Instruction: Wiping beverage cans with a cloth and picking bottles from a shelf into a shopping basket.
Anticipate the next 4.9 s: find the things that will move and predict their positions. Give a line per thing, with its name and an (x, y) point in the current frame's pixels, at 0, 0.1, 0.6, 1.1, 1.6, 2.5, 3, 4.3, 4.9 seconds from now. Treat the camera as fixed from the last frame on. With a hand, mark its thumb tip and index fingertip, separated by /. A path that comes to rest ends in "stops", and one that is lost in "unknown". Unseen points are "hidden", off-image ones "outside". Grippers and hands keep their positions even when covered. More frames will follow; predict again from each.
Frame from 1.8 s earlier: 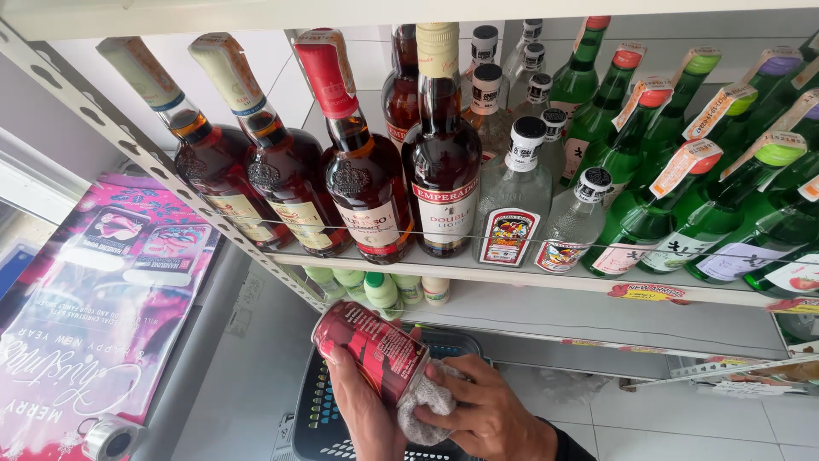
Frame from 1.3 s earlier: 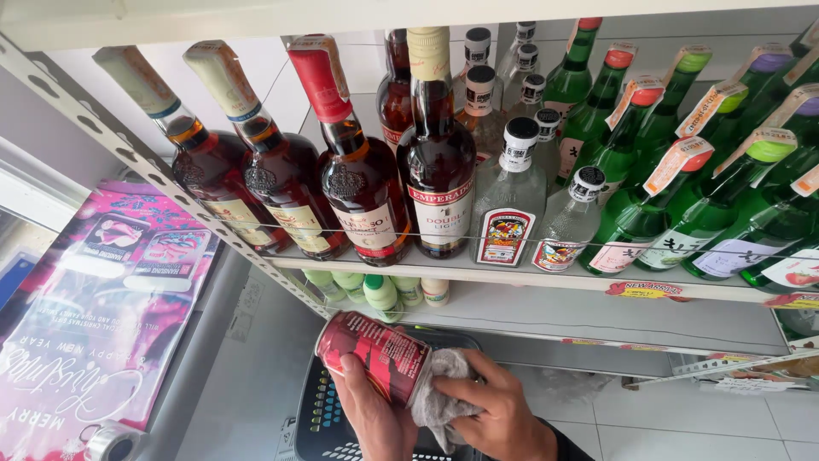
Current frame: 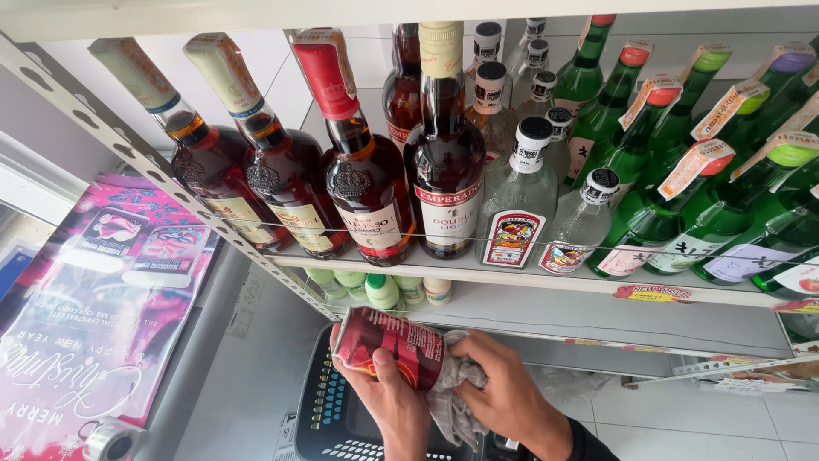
red beer can: (389, 348) (392, 348) (398, 352) (440, 358) (580, 405) (750, 316) (720, 306) (719, 283) (726, 283)
gray cloth: (454, 391) (460, 388) (472, 377) (480, 376) (617, 430) (787, 330) (747, 322) outside (756, 294)
left hand: (379, 346)/(344, 324) (375, 353)/(344, 327) (379, 375)/(346, 320) (467, 377)/(419, 324) (603, 438)/(585, 366) (772, 332)/(763, 308) (736, 312)/(721, 279) (691, 279)/(689, 276) (694, 273)/(694, 271)
right hand: (458, 385)/(455, 355) (460, 379)/(462, 349) (475, 364)/(472, 337) (444, 416)/(456, 321) (583, 440)/(606, 374) (763, 334)/(780, 299) (732, 324)/(744, 282) (732, 295)/(737, 259) (739, 293)/(753, 266)

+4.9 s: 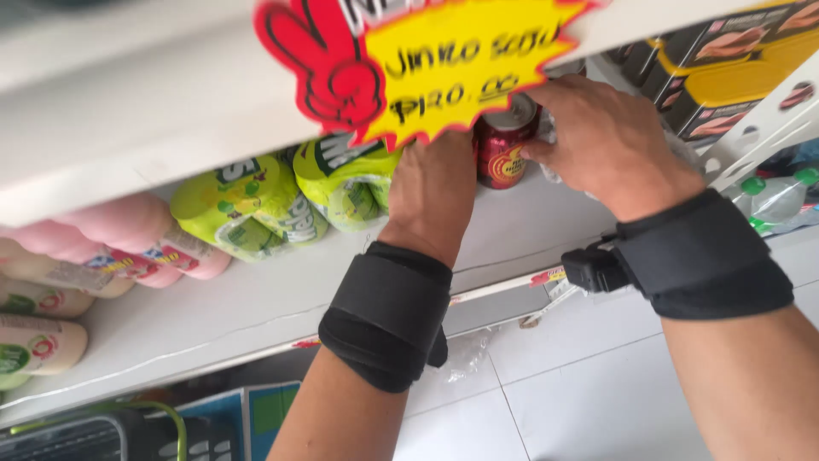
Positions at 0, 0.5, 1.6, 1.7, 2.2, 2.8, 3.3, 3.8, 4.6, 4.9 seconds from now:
red beer can: (507, 141) (463, 175) hidden hidden hidden hidden hidden hidden hidden hidden
gray cloth: (550, 141) (522, 394) outside outside outside outside outside hidden hidden hidden
left hand: (459, 143)/(462, 141) outside/(464, 320) outside outside outside outside unknown
right hand: (526, 151)/(528, 89) (509, 383)/(550, 313) outside outside outside outside outside unknown

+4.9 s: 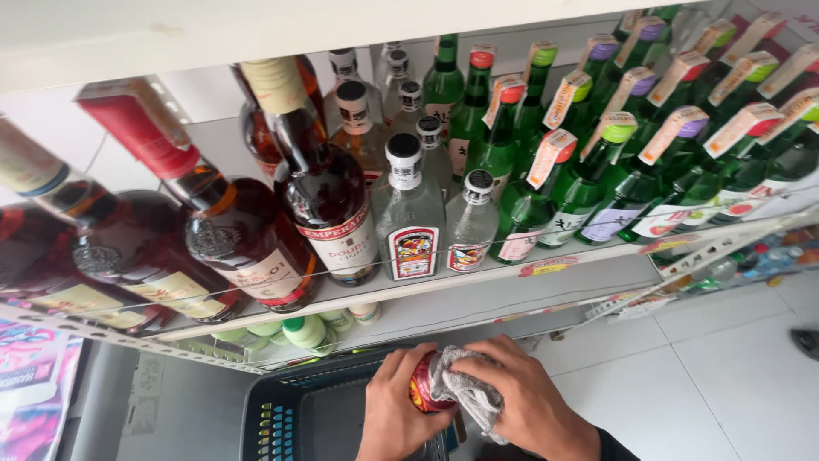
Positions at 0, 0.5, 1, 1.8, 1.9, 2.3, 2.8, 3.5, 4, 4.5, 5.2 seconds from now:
red beer can: (430, 383) (437, 385) (425, 386) (437, 389) (438, 388) (427, 379) (421, 385) (393, 365) (412, 396) (385, 369) (411, 371)
gray cloth: (468, 389) (469, 394) (467, 416) (474, 410) (484, 410) (467, 421) (460, 427) (426, 421) (435, 377) (428, 433) (490, 409)
left hand: (454, 406)/(434, 345) (456, 409)/(440, 347) (456, 403)/(428, 347) (462, 416)/(446, 353) (462, 412)/(444, 352) (448, 397)/(425, 342) (440, 399)/(419, 348) (354, 381)/(374, 339) (383, 373)/(384, 337) (348, 375)/(345, 327) (406, 385)/(386, 336)
right hand: (471, 402)/(455, 366) (472, 398)/(456, 358) (469, 434)/(451, 403) (480, 419)/(456, 382) (487, 429)/(464, 394) (468, 441)/(448, 411) (453, 448)/(439, 417) outside/(412, 458) (427, 392)/(438, 321) outside/(423, 441) (470, 408)/(466, 352)

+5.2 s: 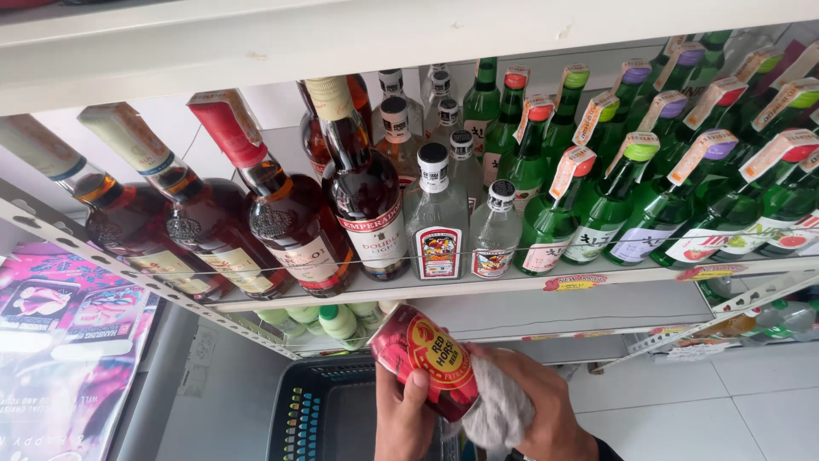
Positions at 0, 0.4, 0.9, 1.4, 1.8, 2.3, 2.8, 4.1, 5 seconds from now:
red beer can: (426, 362) (441, 367) (451, 369) (442, 373) (437, 370) (415, 342) (413, 341) (418, 338) (433, 328)
gray cloth: (496, 405) (505, 398) (516, 390) (501, 390) (533, 386) (444, 417) (438, 412) (455, 373) (470, 341)
left hand: (419, 372)/(406, 328) (434, 374)/(425, 329) (444, 375)/(430, 334) (446, 386)/(422, 342) (391, 362)/(419, 334) (399, 356)/(386, 319) (377, 347)/(420, 326) (388, 355)/(397, 315) (417, 341)/(420, 303)
right hand: (478, 404)/(478, 348) (483, 395)/(494, 338) (488, 395)/(504, 337) (480, 410)/(487, 345) (530, 419)/(541, 341) (428, 450)/(425, 405) (440, 448)/(419, 419) (458, 383)/(448, 372) (461, 359)/(459, 306)

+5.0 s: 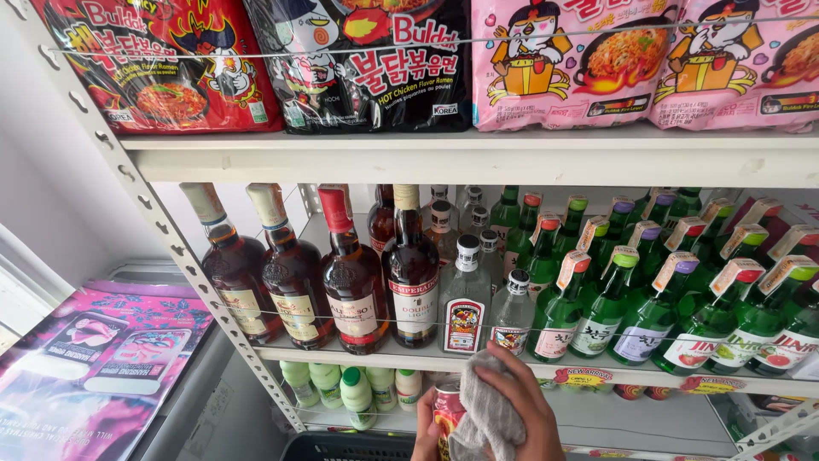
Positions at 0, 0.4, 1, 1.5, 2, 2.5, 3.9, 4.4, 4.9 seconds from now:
red beer can: (449, 412) (435, 409) (462, 425) (457, 429) (468, 432) (477, 432) (429, 432) (429, 442) (442, 452)
gray cloth: (488, 410) (470, 437) (502, 413) (489, 402) (503, 407) hidden outside outside outside
left hand: (432, 421)/(438, 386) (437, 430)/(421, 381) (470, 430)/(457, 396) (465, 428)/(466, 406) (460, 433)/(463, 405) (465, 435)/(468, 410) (404, 421)/(417, 402) (392, 438)/(422, 408) outside/(429, 420)
right hand: (478, 428)/(480, 375) (466, 438)/(465, 421) (493, 435)/(495, 391) (477, 422)/(464, 361) (494, 421)/(493, 375) unknown

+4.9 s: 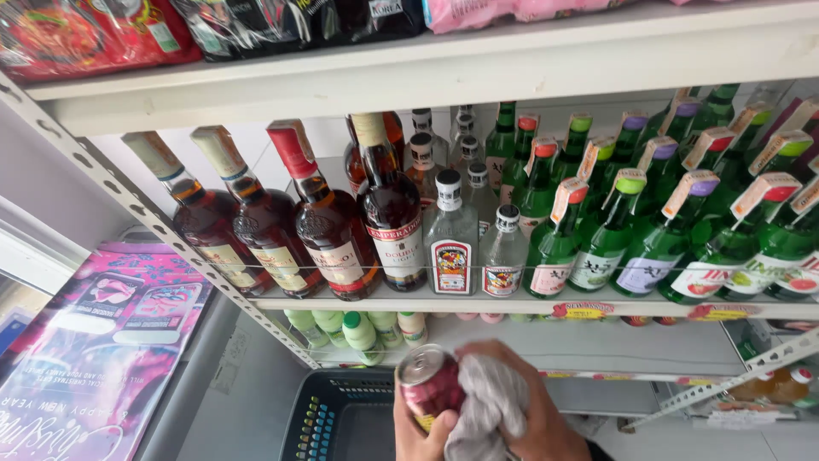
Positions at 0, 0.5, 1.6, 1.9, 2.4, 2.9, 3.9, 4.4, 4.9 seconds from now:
red beer can: (431, 389) (430, 372) (519, 424) (560, 426) (615, 452) (636, 427) (692, 351) (714, 321) (710, 318)
gray cloth: (488, 407) (446, 418) (545, 379) (613, 433) outside outside (740, 364) (719, 364) (716, 363)
left hand: (440, 415)/(420, 359) (473, 414)/(445, 359) (532, 429)/(502, 360) (571, 430)/(535, 379) outside/(582, 411) (653, 457)/(610, 401) (733, 337)/(731, 324) (708, 336)/(699, 308) (697, 323)/(692, 304)
right hand: (477, 416)/(468, 362) (448, 444)/(444, 427) (558, 397)/(552, 358) (610, 459)/(599, 426) outside/(653, 432) outside/(656, 414) (735, 362)/(749, 322) (716, 360)/(723, 331) (710, 358)/(720, 326)

